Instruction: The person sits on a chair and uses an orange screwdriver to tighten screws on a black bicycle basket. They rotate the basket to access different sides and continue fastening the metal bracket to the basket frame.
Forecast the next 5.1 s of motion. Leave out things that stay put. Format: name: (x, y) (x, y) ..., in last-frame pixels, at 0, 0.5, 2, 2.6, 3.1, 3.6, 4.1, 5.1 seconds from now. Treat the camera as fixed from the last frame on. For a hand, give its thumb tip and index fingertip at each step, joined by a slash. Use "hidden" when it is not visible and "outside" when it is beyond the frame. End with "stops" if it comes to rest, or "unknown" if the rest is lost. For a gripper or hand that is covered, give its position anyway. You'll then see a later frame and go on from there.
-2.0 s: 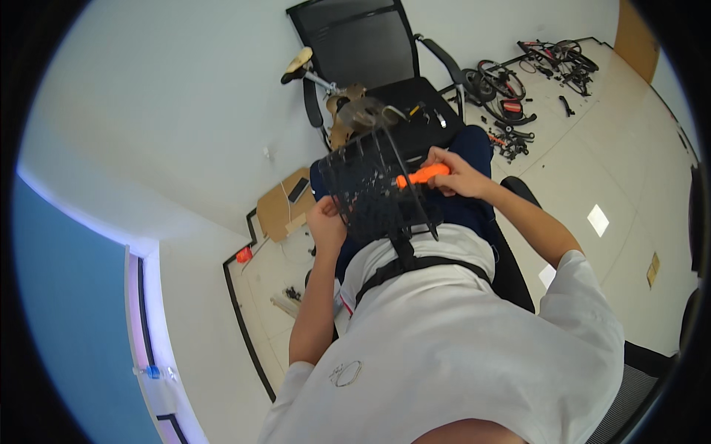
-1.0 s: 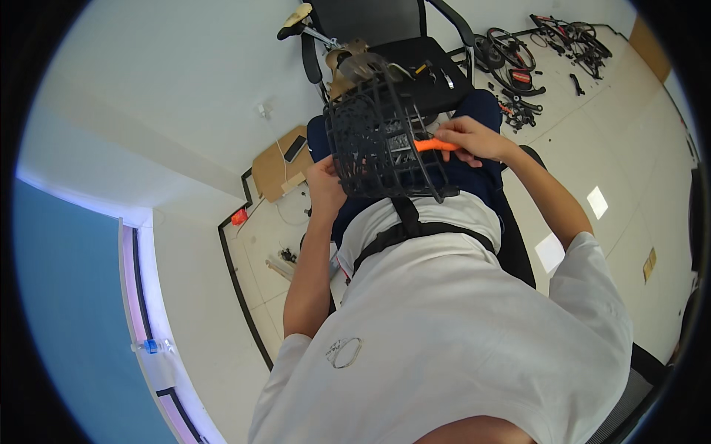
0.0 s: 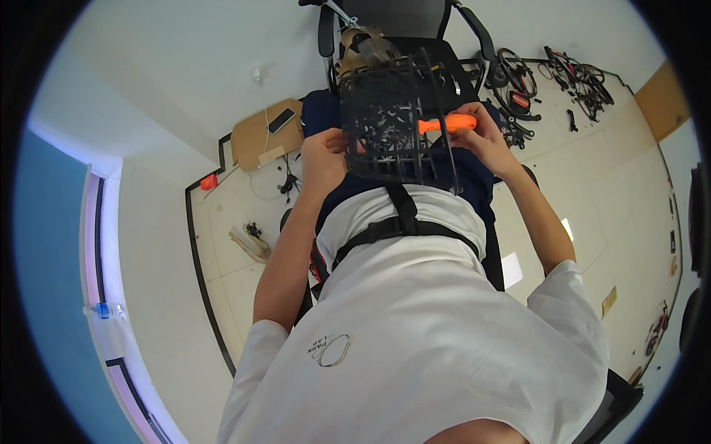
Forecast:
black bicycle basket: (394, 122) (387, 121) (407, 129) (403, 125) (410, 132) (379, 124) (398, 133) (386, 141)
orange screwdriver: (431, 125) (428, 131) (439, 130) (434, 128) (442, 136) (421, 131) (431, 136) (448, 113)
left hand: (360, 144)/(357, 139) (354, 149)/(353, 141) (361, 138)/(351, 122) (360, 138)/(355, 131) (361, 142)/(357, 135) (334, 138)/(334, 141) (359, 151)/(346, 121) (345, 140)/(344, 129)
right hand: (459, 128)/(455, 115) (457, 122)/(456, 131) (463, 124)/(458, 132) (468, 120)/(464, 130) (470, 121)/(466, 144) (444, 113)/(438, 144) (455, 123)/(450, 136) (482, 100)/(473, 110)

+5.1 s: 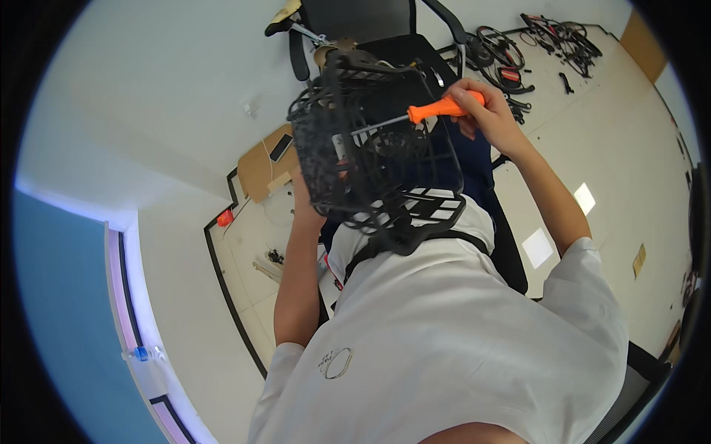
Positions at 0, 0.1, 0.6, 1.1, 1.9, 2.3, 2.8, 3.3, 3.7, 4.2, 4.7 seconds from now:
black bicycle basket: (372, 153) (375, 163) (375, 162) (383, 160) (344, 140) (386, 171) (364, 175) (378, 169) (378, 156) (374, 165) (377, 159)
orange screwdriver: (424, 112) (425, 113) (424, 114) (430, 124) (407, 126) (427, 129) (419, 127) (422, 139) (420, 132) stops
small metal bracket: (340, 148) (342, 148) (341, 148) (344, 145) (320, 151) (350, 158) (342, 156) (345, 157) (347, 155) (338, 156) (336, 156)
left hand: (335, 159)/(332, 148) (348, 160)/(337, 141) (348, 161)/(335, 138) (350, 163)/(348, 152) (355, 151)/(347, 139) (353, 172)/(349, 164) (342, 169)/(339, 149) (347, 168)/(340, 158) (350, 170)/(338, 148) (348, 169)/(331, 147) (343, 169)/(335, 155)
right hand: (455, 92)/(450, 103) (457, 94)/(451, 102) (455, 100)/(450, 105) (461, 135)/(457, 113) (425, 141)/(416, 136) (451, 133)/(448, 109) (449, 137)/(445, 111) (448, 152)/(444, 125) (442, 133)/(444, 122) (450, 149)/(452, 125) (443, 142)/(450, 126)

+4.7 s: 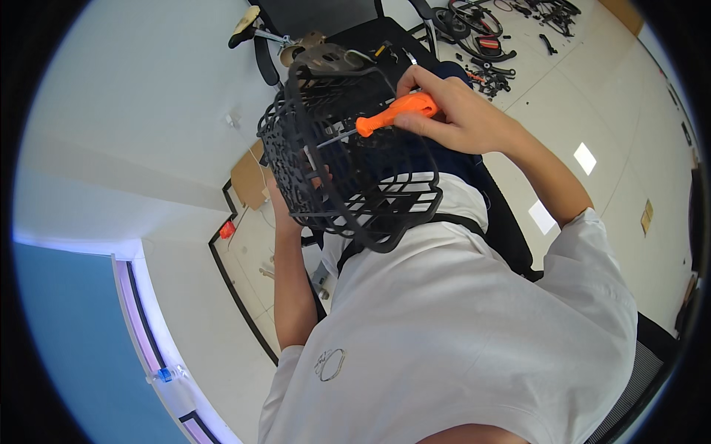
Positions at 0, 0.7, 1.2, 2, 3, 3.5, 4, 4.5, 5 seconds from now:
black bicycle basket: (347, 153) (355, 151) (379, 152) (379, 146) (368, 148) (365, 142) (377, 133) (381, 135) (362, 149)
orange screwdriver: (377, 122) (388, 126) (399, 113) (397, 116) (390, 130) (389, 127) (390, 108) (387, 105) (395, 117)
left hand: (318, 168)/(310, 156) (327, 165)/(313, 144) (334, 168)/(316, 138) (332, 166)/(313, 135) (328, 166)/(319, 144) (326, 161)/(310, 142) (325, 157)/(308, 134) (326, 158)/(310, 134) (331, 167)/(324, 152)
right hand: (404, 124)/(411, 106) (399, 122)/(407, 129) (414, 120)/(403, 108) (423, 119)/(408, 106) (414, 137)/(412, 130) (409, 137)/(410, 126) (422, 115)/(403, 102) (418, 108)/(398, 97) (409, 125)/(412, 112)

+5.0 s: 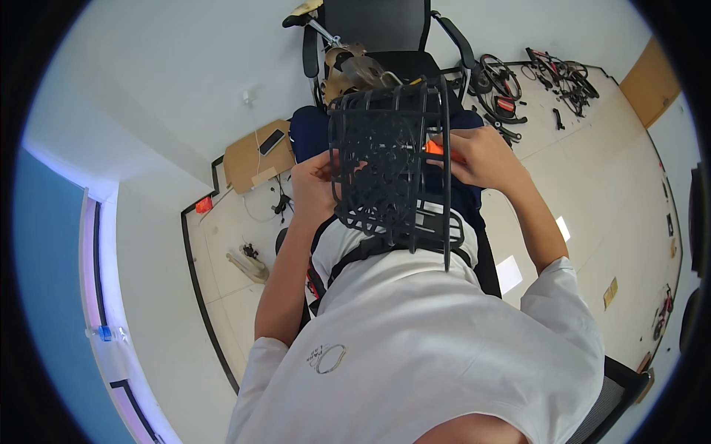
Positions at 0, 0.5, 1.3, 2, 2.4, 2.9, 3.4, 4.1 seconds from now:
black bicycle basket: (392, 166) (397, 175) (412, 172) (422, 173) (414, 172) stops
orange screwdriver: (431, 148) (431, 149) (437, 162) (436, 152) (432, 148) (432, 150) stops

